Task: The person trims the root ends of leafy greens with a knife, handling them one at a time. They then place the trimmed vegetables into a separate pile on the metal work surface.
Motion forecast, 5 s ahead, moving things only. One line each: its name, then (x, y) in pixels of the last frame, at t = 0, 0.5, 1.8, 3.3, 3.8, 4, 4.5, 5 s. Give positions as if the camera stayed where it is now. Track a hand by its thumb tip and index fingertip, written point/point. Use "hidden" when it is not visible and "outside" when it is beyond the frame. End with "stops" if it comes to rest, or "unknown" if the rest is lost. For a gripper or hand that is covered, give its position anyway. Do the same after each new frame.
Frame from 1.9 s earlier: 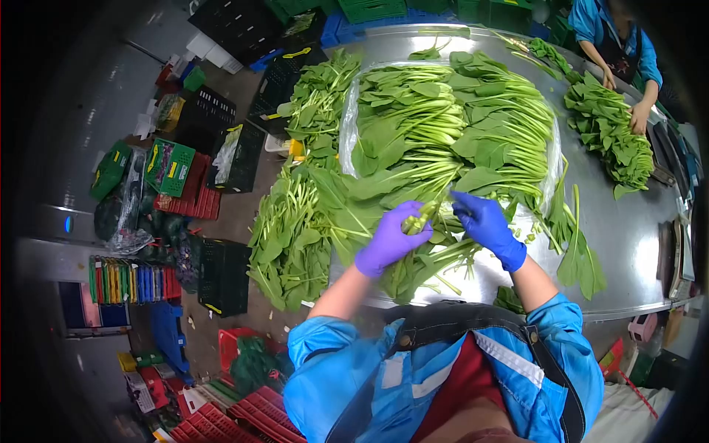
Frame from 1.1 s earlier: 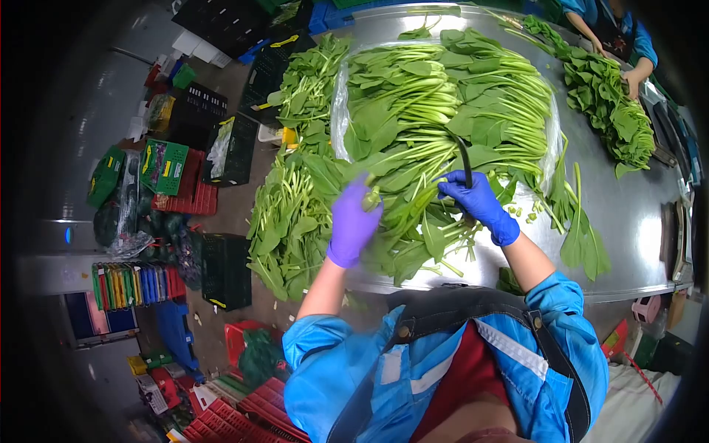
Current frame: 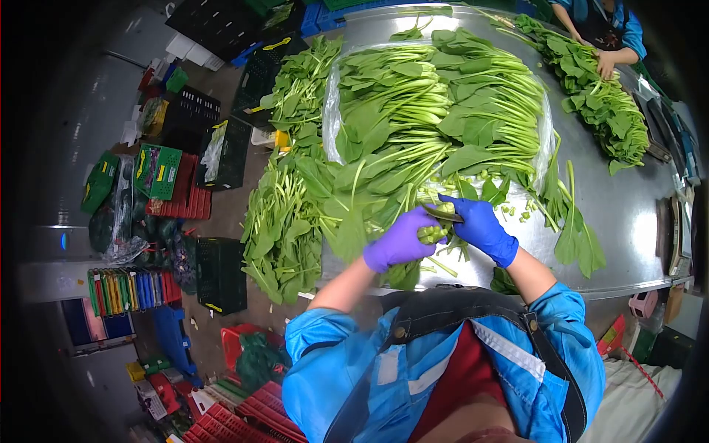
curved knife: (445, 215) (451, 197) hidden (576, 187) (560, 209) (548, 209) (548, 218) (525, 223)
bunch of leafy greens: (419, 249) (408, 248) (414, 194) hidden hidden hidden hidden hidden
armful of leafy greens: (383, 123) (383, 123) (383, 123) (383, 123) (382, 102) (379, 101) (374, 98) (373, 209)
left hand: (437, 246)/(438, 229) (424, 243)/(426, 225) (381, 145)/(390, 124) (398, 124)/(390, 82) (381, 121)/(376, 67) (367, 123)/(379, 73) (362, 104)/(375, 76) (381, 232)/(383, 192)
right hand: (454, 221)/(442, 198) (430, 219)/(426, 197) (466, 180)/(462, 144) (579, 179)/(578, 170) (560, 201)/(558, 194) (548, 198)/(547, 190) (547, 204)/(544, 199) (514, 204)/(509, 198)

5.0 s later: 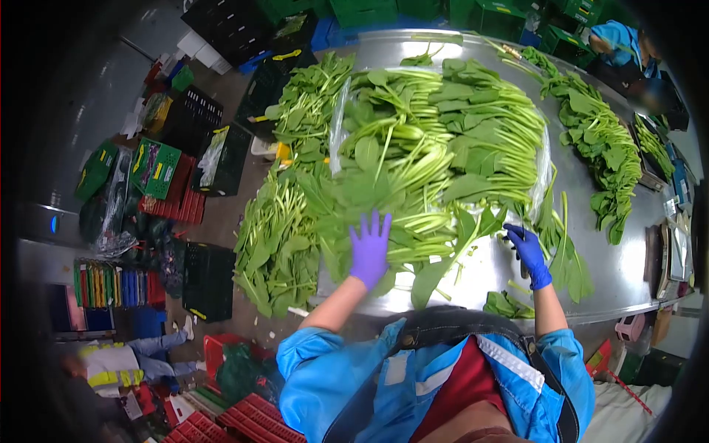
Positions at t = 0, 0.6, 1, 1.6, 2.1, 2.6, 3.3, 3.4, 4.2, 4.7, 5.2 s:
curved knife: (520, 250) (496, 267) (464, 260) (480, 262) (473, 252) (465, 240) (487, 261) (490, 262) (476, 256) (468, 253) (482, 248)
armful of leafy greens: (382, 230) (410, 243) (410, 243) (410, 243) (410, 243) hidden hidden hidden hidden hidden hidden
bunch of leafy greens: hidden (413, 249) (428, 281) (428, 291) (398, 243) (416, 257) (398, 274) (375, 266) (412, 271) (421, 280) (402, 270)
left hand: (382, 253)/(388, 214) (441, 260)/(444, 242) (451, 277)/(454, 261) (458, 288)/(461, 252) (434, 229)/(436, 212) (438, 255)/(435, 226) (436, 263)/(432, 254) (395, 245)/(388, 234) (436, 267)/(440, 253) (425, 295)/(432, 273) (415, 268)/(411, 248)
right hand: (511, 233)/(506, 226) (483, 259)/(477, 248) (471, 264)/(464, 238) (463, 278)/(460, 268) (486, 251)/(490, 236) (462, 242)/(455, 219) (464, 284)/(455, 261) (468, 283)/(460, 259) (477, 257)/(478, 243) (465, 257)/(456, 240) (471, 249)/(478, 253)

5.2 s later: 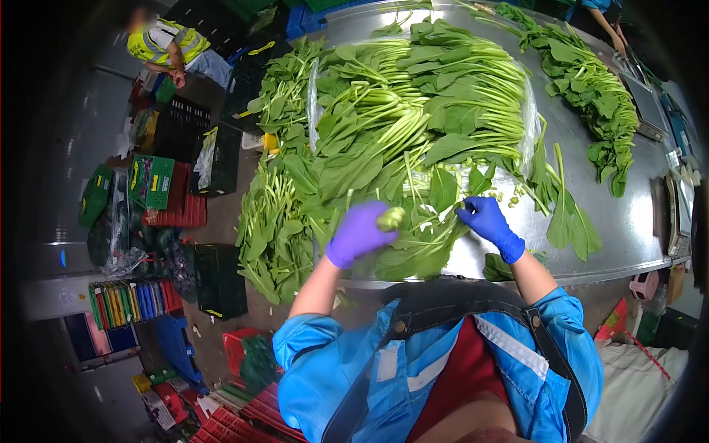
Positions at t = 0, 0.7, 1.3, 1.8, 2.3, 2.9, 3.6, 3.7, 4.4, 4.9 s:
curved knife: (470, 208) (481, 201) (486, 193) (452, 186) (458, 195) (488, 191) (509, 142) (557, 142) (507, 166) (468, 184)
bunch of leafy greens: (382, 239) (415, 235) (386, 169) (413, 229) (421, 234) (362, 219) (499, 164) (537, 156) (601, 125) (606, 147)
bunch of leafy greens: hidden hidden hidden hidden hidden hidden hidden hidden (369, 160) (401, 192)
left hand: (396, 235)/(390, 215) (441, 231)/(449, 205) (416, 153)/(414, 130) (418, 236)/(427, 206) (426, 245)/(434, 217) (376, 225)/(377, 192) (505, 104)/(498, 94) (528, 104)/(509, 88) (404, 167)/(405, 157) (434, 188)/(437, 167)
right hand: (457, 210)/(466, 213) (477, 177)/(465, 182) (468, 189)/(461, 196) (457, 188)/(449, 175) (463, 197)/(457, 190) (476, 211)/(459, 192) (487, 164)/(492, 132) (534, 150)/(531, 133) (601, 113)/(595, 106) (467, 189)/(455, 168)

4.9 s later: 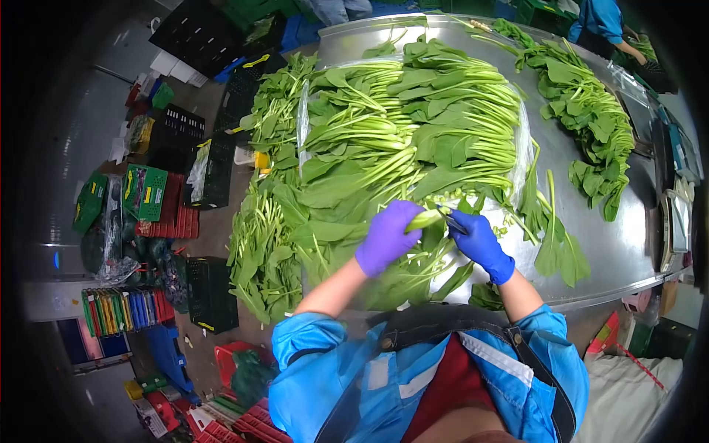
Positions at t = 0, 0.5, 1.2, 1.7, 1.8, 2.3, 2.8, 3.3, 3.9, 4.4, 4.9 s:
curved knife: (454, 224) (452, 233) (481, 217) (441, 213) (447, 219) (473, 233) (444, 204) (457, 218) (480, 191) (476, 206) (440, 230)
bunch of leafy greens: (385, 235) (380, 266) (354, 176) (395, 233) (392, 242) (347, 221) (386, 213) (398, 257) (365, 187) (362, 182) (407, 281)
left hand: (419, 230)/(423, 209) (422, 250)/(418, 232) (402, 170)/(393, 148) (416, 232)/(411, 210) (416, 240)/(408, 218) (391, 220)/(387, 207) (413, 219)/(414, 205) (415, 260)/(413, 240) (386, 173)/(381, 138) (382, 167)/(386, 152) (405, 279)/(419, 250)
right hand: (453, 228)/(442, 207) (428, 251)/(424, 231) (472, 224)/(484, 199) (445, 219)/(432, 192) (446, 225)/(435, 202) (451, 252)/(438, 237) (448, 211)/(438, 187) (432, 231)/(426, 226) (462, 190)/(455, 182) (457, 200)/(453, 191) (448, 233)/(426, 197)

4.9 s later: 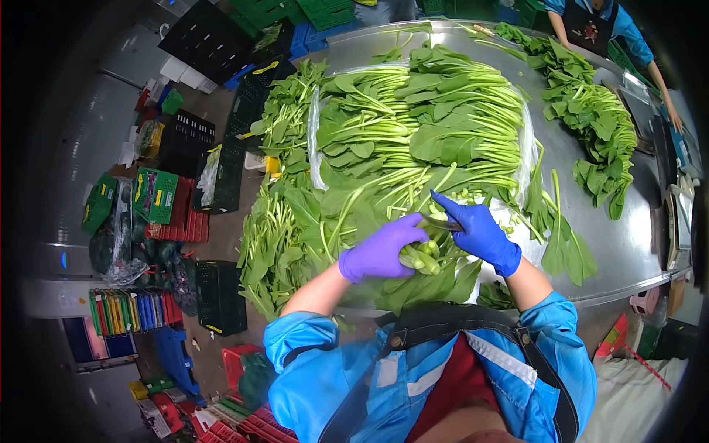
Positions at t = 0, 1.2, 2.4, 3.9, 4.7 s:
curved knife: (446, 225) (466, 206) hidden (480, 225) (464, 245)
bunch of leafy greens: (414, 264) (412, 255) (629, 143) (607, 137) (607, 137)
bunch of leafy greens: hidden hidden hidden (391, 226) (421, 262)
left hand: (413, 273)/(426, 243) (405, 252)/(419, 225) (526, 187)/(527, 180) (429, 205)/(425, 191) (437, 268)/(441, 250)
right hand: (454, 228)/(433, 193) (440, 219)/(447, 218) (621, 150)/(619, 148) (475, 221)/(469, 208) (470, 255)/(458, 242)

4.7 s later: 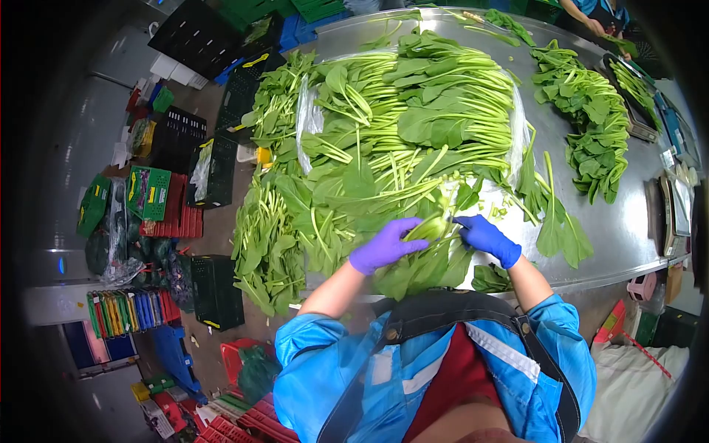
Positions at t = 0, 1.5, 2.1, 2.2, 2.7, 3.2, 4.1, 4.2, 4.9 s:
curved knife: (456, 226) (484, 205) (474, 213) (471, 208) (498, 148) hidden hidden hidden (480, 195)
bunch of leafy greens: (412, 241) (384, 196) (396, 232) (395, 227) (407, 207) (429, 201) (446, 247) (441, 234) (417, 233)
leafy green stalk: hidden hidden (458, 141) (458, 141) (458, 141) (468, 136) (470, 206) (466, 198) (435, 214)
left hand: (429, 247)/(432, 229) (426, 197)/(423, 184) (432, 234)/(428, 215) (435, 230)/(428, 213) (450, 206)/(450, 194) (466, 198)/(464, 182) (479, 246)/(487, 233) (473, 235)/(480, 220) (444, 230)/(453, 207)
right hand: (462, 235)/(451, 223) (473, 205)/(473, 195) (449, 220)/(442, 213) (447, 219)/(443, 217) (486, 153)/(492, 137) (492, 174)/(501, 176) (496, 226)/(498, 209) (503, 215)/(502, 194) (453, 204)/(448, 193)

